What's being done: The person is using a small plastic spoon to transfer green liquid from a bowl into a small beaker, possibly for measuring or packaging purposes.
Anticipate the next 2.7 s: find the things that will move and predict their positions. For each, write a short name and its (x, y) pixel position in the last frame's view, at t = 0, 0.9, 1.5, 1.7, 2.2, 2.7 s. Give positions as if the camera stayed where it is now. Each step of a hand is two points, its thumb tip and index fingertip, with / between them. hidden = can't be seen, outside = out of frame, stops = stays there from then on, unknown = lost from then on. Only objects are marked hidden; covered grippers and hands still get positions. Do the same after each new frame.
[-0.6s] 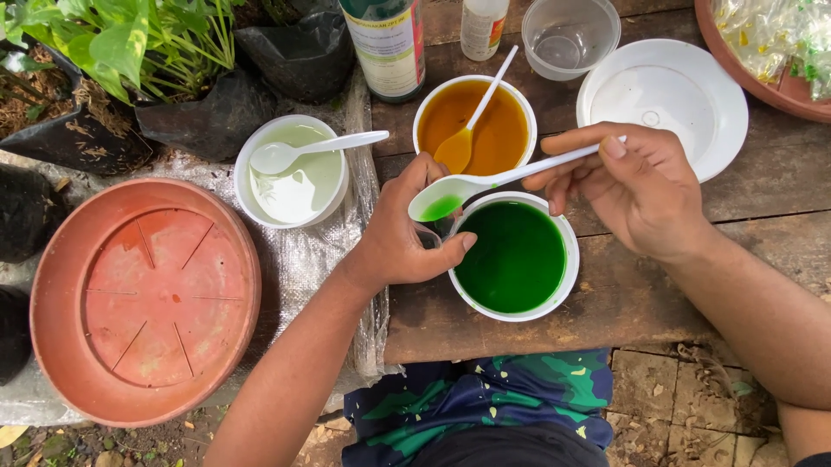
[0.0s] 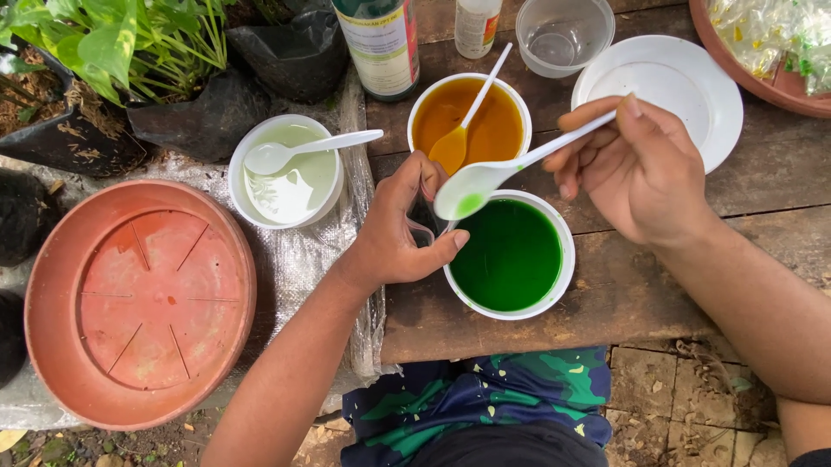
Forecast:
white plastic spoon with green residue: (513, 166) (528, 217) (529, 218) (541, 215) (513, 175) (502, 175)
left hand: (463, 229)/(427, 200) (464, 227)/(427, 201) (465, 229)/(428, 202) (466, 232)/(426, 203) (465, 233)/(431, 201) (466, 232)/(452, 190)
right hand: (621, 102)/(564, 125) (546, 131)/(527, 178) (565, 123)/(538, 171) (587, 108)/(553, 153) (620, 113)/(563, 131) (606, 146)/(549, 137)

